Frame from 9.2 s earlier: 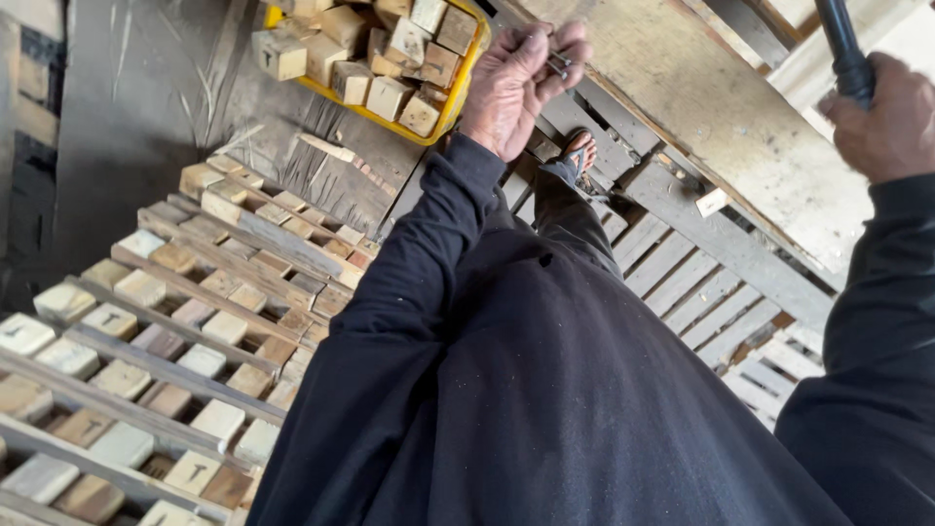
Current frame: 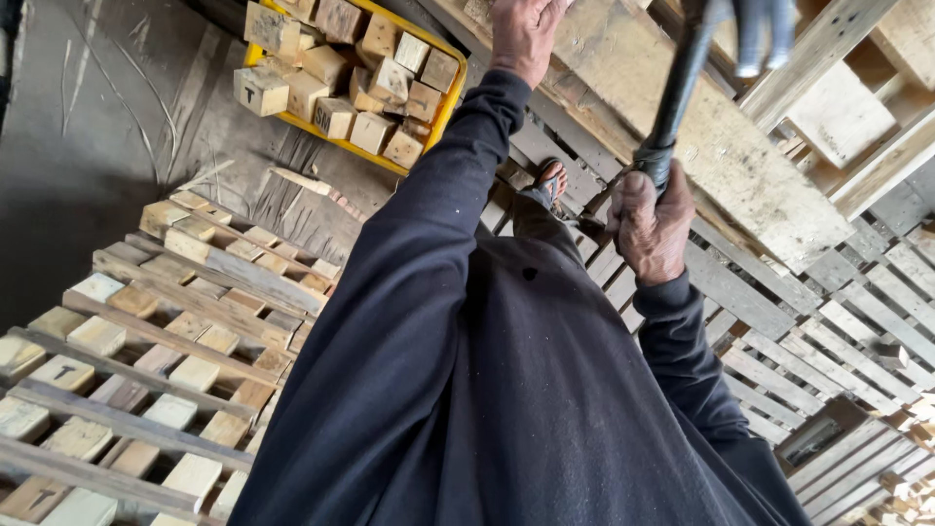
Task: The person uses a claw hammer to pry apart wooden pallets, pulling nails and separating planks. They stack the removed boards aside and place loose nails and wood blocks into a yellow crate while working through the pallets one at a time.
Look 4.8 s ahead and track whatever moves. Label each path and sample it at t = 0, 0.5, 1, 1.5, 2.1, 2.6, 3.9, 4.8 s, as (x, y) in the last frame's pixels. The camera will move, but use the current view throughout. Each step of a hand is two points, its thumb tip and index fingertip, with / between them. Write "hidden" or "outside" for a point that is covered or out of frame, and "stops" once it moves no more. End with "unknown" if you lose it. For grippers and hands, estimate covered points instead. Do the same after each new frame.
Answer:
claw hammer with black handle: (678, 95) (781, 62) outside hidden hidden hidden (865, 23) hidden
right hand: (633, 177)/(633, 171) (676, 155)/(670, 146) (912, 181)/(934, 129) outside outside outside/(894, 133) (856, 86)/(878, 70) (515, 171)/(535, 178)

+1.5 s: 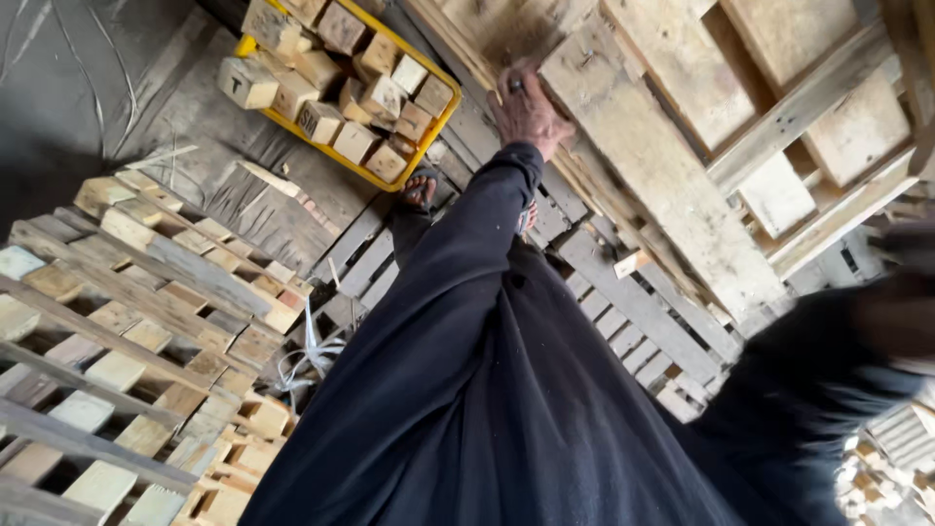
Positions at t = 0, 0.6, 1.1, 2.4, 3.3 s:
left hand: (575, 124)/(531, 56) (575, 130)/(532, 61) (572, 127)/(529, 59) (624, 143)/(631, 142) (348, 262)/(360, 234)
right hand: (900, 246)/(852, 233) (874, 279)/(855, 239) (874, 251)/(815, 231) (781, 184)/(797, 175) (500, 209)/(515, 218)

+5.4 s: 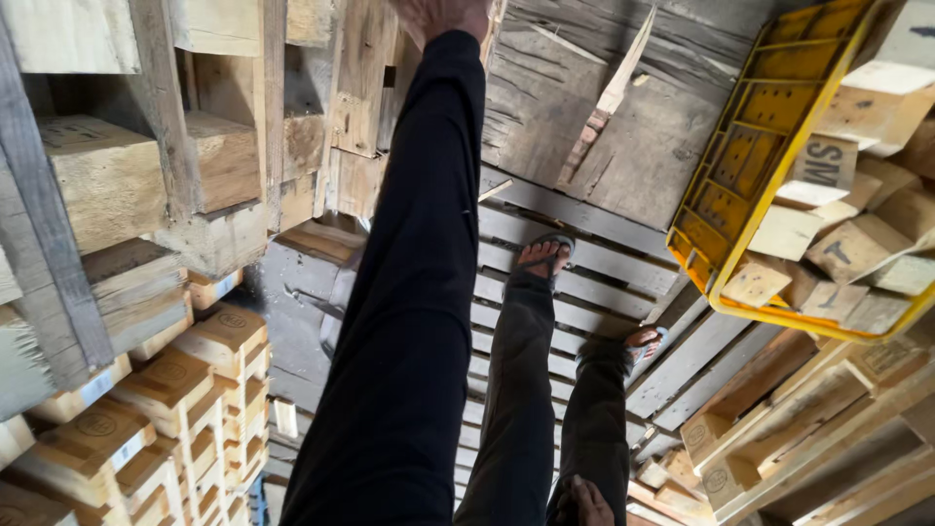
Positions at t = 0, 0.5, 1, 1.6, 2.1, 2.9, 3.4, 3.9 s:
right hand: (573, 459)/(561, 463) (546, 197)/(539, 204) (447, 15)/outside (452, 1)/outside (630, 327)/(641, 290) outside outside outside

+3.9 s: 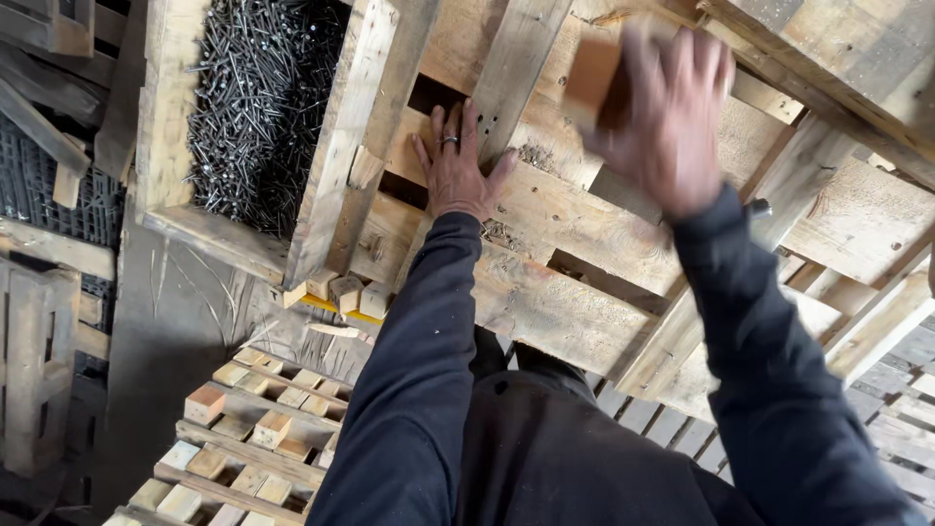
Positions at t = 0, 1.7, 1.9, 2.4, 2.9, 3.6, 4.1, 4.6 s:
reddish-brown wood block: (602, 82) (595, 261) (595, 261) (595, 261) hidden hidden hidden hidden
pale stamped wood block: hidden hidden hidden (674, 342) (556, 323) (464, 282) (489, 284) (470, 285)

